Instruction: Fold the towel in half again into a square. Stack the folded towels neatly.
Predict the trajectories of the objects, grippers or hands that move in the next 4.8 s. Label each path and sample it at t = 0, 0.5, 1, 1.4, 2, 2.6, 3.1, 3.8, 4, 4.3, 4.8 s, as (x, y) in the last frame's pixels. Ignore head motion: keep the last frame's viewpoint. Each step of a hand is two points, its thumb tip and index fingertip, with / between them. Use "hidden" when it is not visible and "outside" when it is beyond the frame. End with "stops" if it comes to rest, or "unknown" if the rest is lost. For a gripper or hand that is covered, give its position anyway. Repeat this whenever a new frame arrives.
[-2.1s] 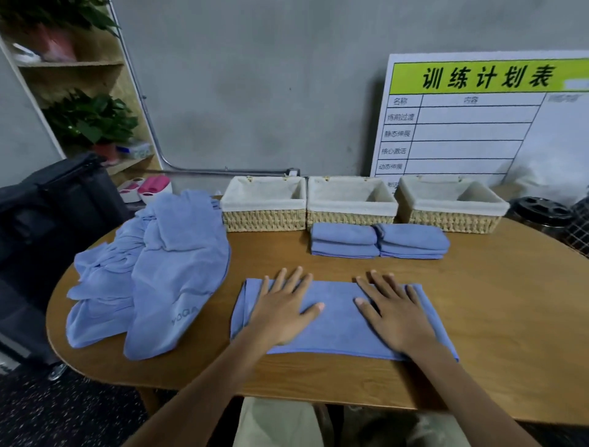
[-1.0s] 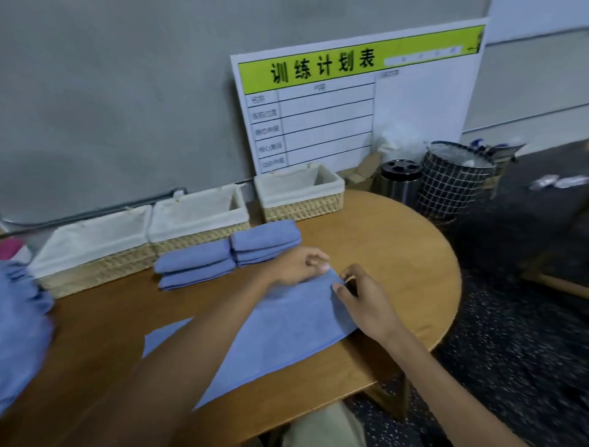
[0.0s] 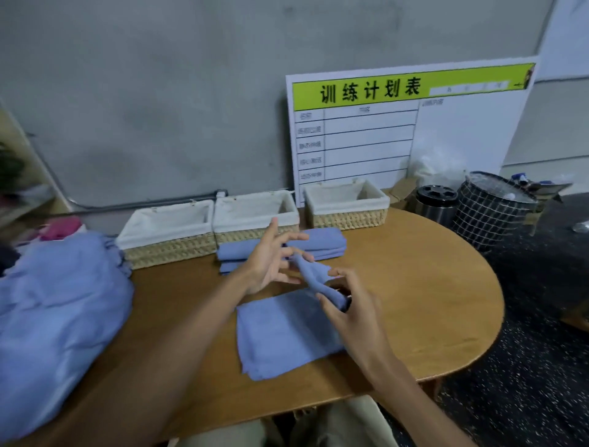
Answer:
blue towel: (294, 323) (290, 320) (277, 337) (277, 337) (276, 329) (265, 292) (253, 313) (257, 325) (257, 326) (259, 324) (349, 292)
left hand: (277, 218)/(310, 244) (228, 276)/(248, 290) (288, 312)/(283, 284) (269, 314)/(259, 286) (266, 286)/(260, 278) (245, 260)/(245, 255) (234, 300)/(230, 285) (237, 318)/(239, 305) (240, 319)/(243, 301) (260, 310)/(260, 296) (346, 279)/(340, 268)
right hand: (322, 298)/(325, 287) (235, 345)/(246, 340) (301, 321)/(300, 292) (296, 316)/(298, 291) (303, 307)/(313, 302) (283, 253)/(285, 249) (286, 266)/(281, 268) (273, 311)/(279, 296) (273, 310)/(285, 292) (273, 305)/(283, 288) (355, 277)/(363, 261)

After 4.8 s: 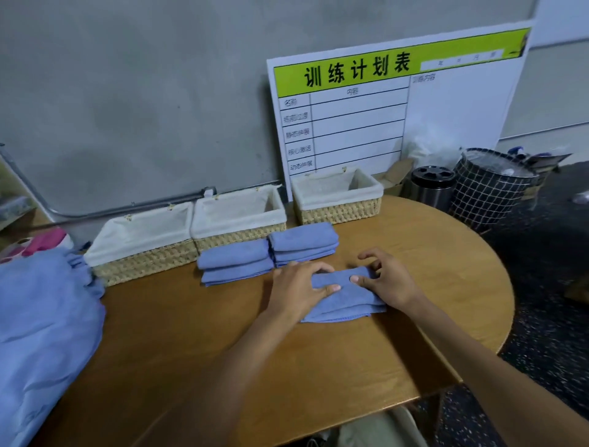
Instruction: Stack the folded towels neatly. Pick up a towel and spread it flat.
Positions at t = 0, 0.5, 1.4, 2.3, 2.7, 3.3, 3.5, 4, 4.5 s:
blue towel: (344, 296) (389, 245) (368, 233) stops
blue towel: (41, 332) (41, 332) (41, 332) (41, 332) (41, 332) (36, 327) (52, 316) (166, 293) (245, 288)
left hand: (341, 282)/(334, 269) (388, 231)/(375, 223) (364, 222)/(357, 217) (126, 325)/(137, 323) outside (73, 307)/(69, 307) (99, 310)/(94, 309) (174, 251)/(181, 245) (241, 228)/(230, 235)
right hand: (350, 278)/(358, 259) (395, 229)/(404, 212) (378, 216)/(390, 204) (194, 313)/(196, 316) (72, 320)/(82, 317) (104, 302)/(95, 311) (123, 287)/(116, 292) (228, 240)/(231, 248) (287, 214)/(302, 237)

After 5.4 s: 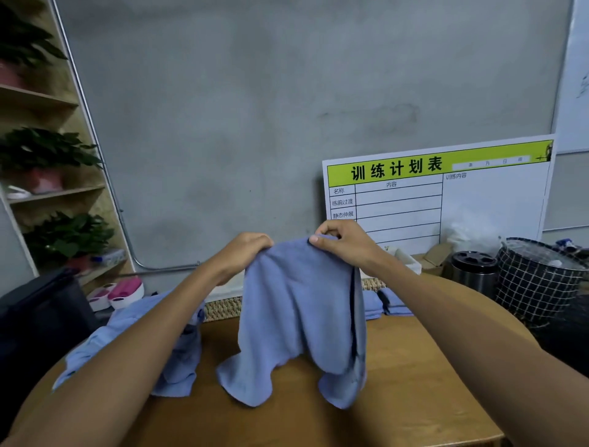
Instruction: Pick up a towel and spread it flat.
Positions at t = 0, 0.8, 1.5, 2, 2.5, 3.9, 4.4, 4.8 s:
blue towel: (299, 309) (298, 245) (296, 243) (329, 330) (336, 388) (339, 395) stops
left hand: (274, 241)/(269, 254) (233, 197)/(221, 210) (201, 182)/(180, 195) (240, 246)/(230, 246) (280, 342)/(271, 331) (261, 365)/(255, 345) (262, 357)/(248, 338) (255, 359)/(243, 340)
right hand: (310, 238)/(317, 245) (331, 192)/(346, 201) (371, 168)/(413, 176) (390, 221)/(426, 226) (386, 315)/(399, 316) (365, 341)/(362, 324) (376, 339)/(370, 323) (374, 341)/(371, 325)

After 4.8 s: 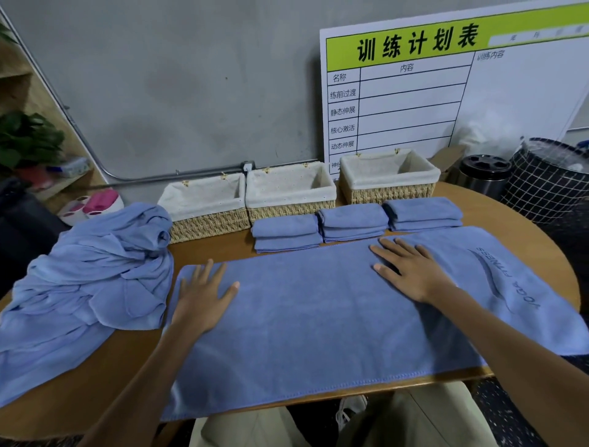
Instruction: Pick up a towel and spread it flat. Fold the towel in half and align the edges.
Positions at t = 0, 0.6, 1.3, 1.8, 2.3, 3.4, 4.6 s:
left hand: (238, 283)/(223, 262) (223, 306)/(227, 296) (232, 320)/(230, 290) (241, 316)/(230, 293) (261, 270)/(258, 271) (231, 258)/(229, 265) (228, 253)/(228, 258)
right hand: (378, 264)/(373, 243) (381, 272)/(378, 253) (378, 273)/(378, 253) (398, 266)/(397, 250) (418, 249)/(419, 259) (387, 236)/(386, 243) (387, 235)/(393, 242)

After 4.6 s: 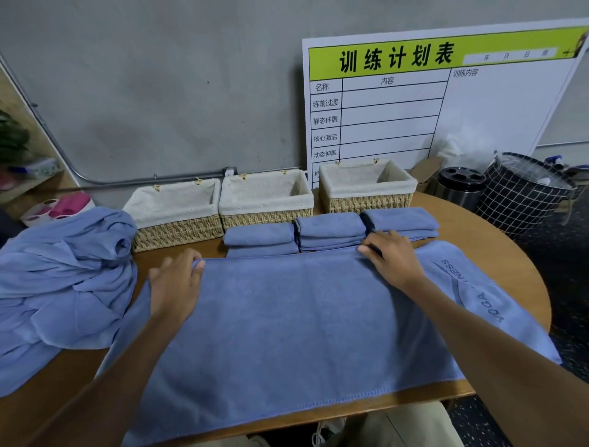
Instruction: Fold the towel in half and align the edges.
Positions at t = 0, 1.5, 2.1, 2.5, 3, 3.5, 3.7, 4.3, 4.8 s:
blue towel: (308, 332) (304, 339) (304, 358) (307, 354) (307, 334) (333, 331) (326, 333) (321, 328) (321, 329)
left hand: (197, 263)/(197, 268) (183, 351)/(174, 357) (169, 410)/(170, 404) (173, 425)/(170, 402) (165, 389)/(176, 366) (158, 353)/(171, 347) (137, 338)/(145, 342) (153, 311)/(158, 312) (136, 311)/(140, 293)
right hand: (363, 245)/(370, 252) (395, 305)/(400, 308) (416, 348)/(427, 349) (433, 331)/(446, 346) (432, 323)/(440, 312) (283, 330)/(278, 297) (302, 325)/(294, 295) stops

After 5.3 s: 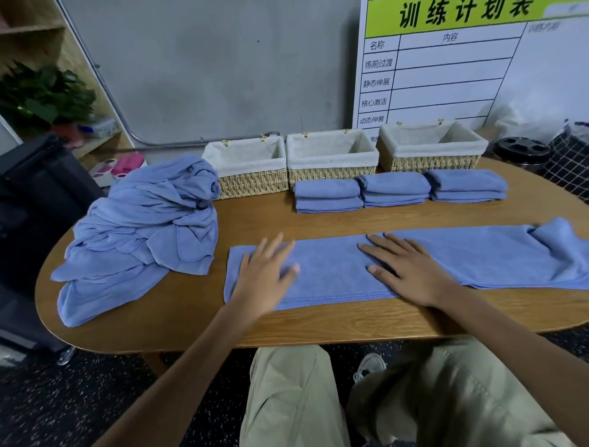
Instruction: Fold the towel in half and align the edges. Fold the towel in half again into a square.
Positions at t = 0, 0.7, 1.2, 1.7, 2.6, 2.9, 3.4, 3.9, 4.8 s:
blue towel: (405, 263) (405, 263) (405, 263) (405, 263) (426, 254) (422, 267) (384, 260) (384, 260) (424, 263)
left hand: (295, 265)/(295, 241) (311, 279)/(300, 248) (336, 257)/(320, 231) (387, 228)/(384, 229) (550, 222)/(532, 219) (566, 234)/(548, 231) (536, 245)/(535, 244) (540, 251)/(535, 237) (544, 202)/(553, 199)
right hand: (374, 267)/(361, 242) (395, 267)/(384, 239) (442, 257)/(427, 232) (507, 244)/(489, 241) (585, 249)/outside (584, 267)/outside (582, 272)/(585, 265) outside outside

